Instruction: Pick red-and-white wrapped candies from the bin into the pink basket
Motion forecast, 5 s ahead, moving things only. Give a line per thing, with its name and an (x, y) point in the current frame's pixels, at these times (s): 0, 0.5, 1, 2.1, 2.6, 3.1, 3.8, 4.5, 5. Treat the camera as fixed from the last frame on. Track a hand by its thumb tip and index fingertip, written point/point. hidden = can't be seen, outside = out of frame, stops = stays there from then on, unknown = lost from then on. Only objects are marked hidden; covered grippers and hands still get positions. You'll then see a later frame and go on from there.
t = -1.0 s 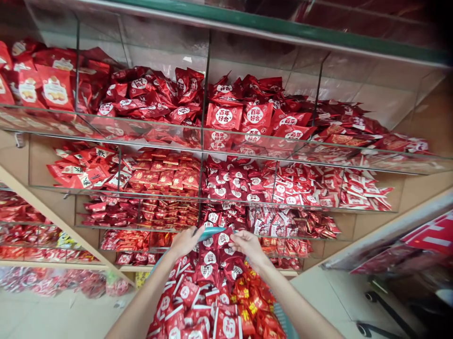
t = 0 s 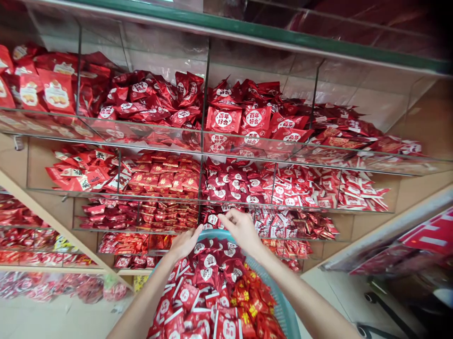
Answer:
light blue plastic basket: (221, 289) (221, 288) (221, 289) (218, 297) (219, 296) (219, 296) (219, 298) (219, 297) (220, 294)
red candy packet with white circle: hidden hidden (227, 184) (221, 246) (224, 244) (224, 242) hidden hidden hidden
right hand: (222, 217)/(227, 226) (243, 186)/(241, 186) (227, 191)/(221, 186) (224, 233)/(224, 228) (232, 236)/(234, 233) (232, 240)/(235, 233) (227, 251)/(225, 244) (206, 270)/(204, 260) (223, 226)/(218, 219)

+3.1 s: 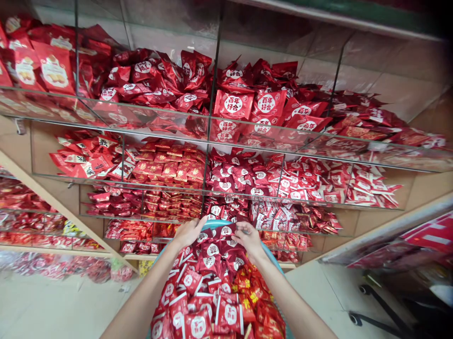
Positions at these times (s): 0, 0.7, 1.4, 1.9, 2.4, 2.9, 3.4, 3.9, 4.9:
red candy packet with white circle: hidden hidden hidden hidden (227, 184) (232, 178) (214, 269) hidden hidden
right hand: (235, 230)/(238, 224) (230, 241)/(228, 234) (209, 258)/(207, 249) (227, 217)/(222, 210) (222, 189)/(221, 181) (231, 180)/(231, 176) (217, 269)/(221, 271) (210, 267)/(213, 267) (208, 267)/(214, 262)

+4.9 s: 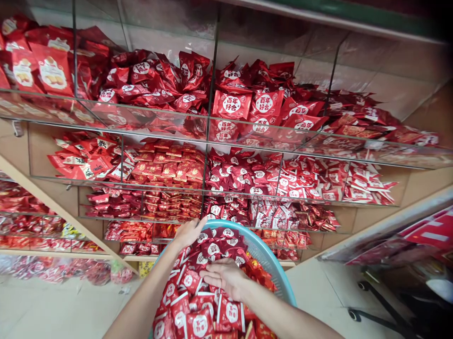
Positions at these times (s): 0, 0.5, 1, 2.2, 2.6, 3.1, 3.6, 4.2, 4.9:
right hand: (208, 266)/(215, 262) (203, 263)/(209, 261) (204, 257)/(208, 266) (223, 175)/(223, 177) (234, 228)/(228, 228) (224, 273)/(218, 273) (218, 279)/(217, 280) (213, 274)/(214, 269) (224, 185)/(231, 192)

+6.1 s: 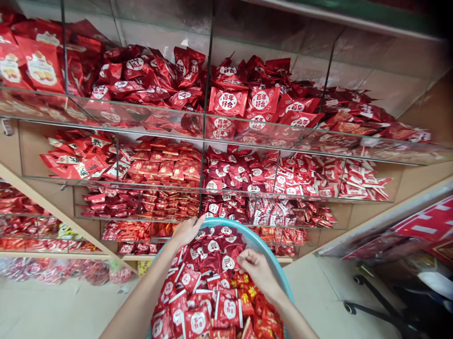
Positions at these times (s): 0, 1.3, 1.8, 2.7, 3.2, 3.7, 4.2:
red candy packet with white circle: hidden hidden (223, 184) (223, 226) (223, 247) (224, 252) (224, 252)
right hand: (238, 256)/(241, 264) (248, 227)/(248, 233) (221, 182)/(225, 190) (237, 223)/(239, 227) (233, 243)/(235, 248) (240, 199)/(244, 206) (233, 183)/(238, 178)

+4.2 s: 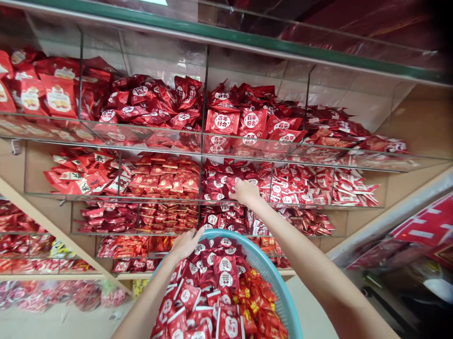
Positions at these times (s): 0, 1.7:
red candy packet with white circle: (232, 184) (217, 245)
right hand: (231, 194)/(236, 189) (231, 253)/(232, 255)

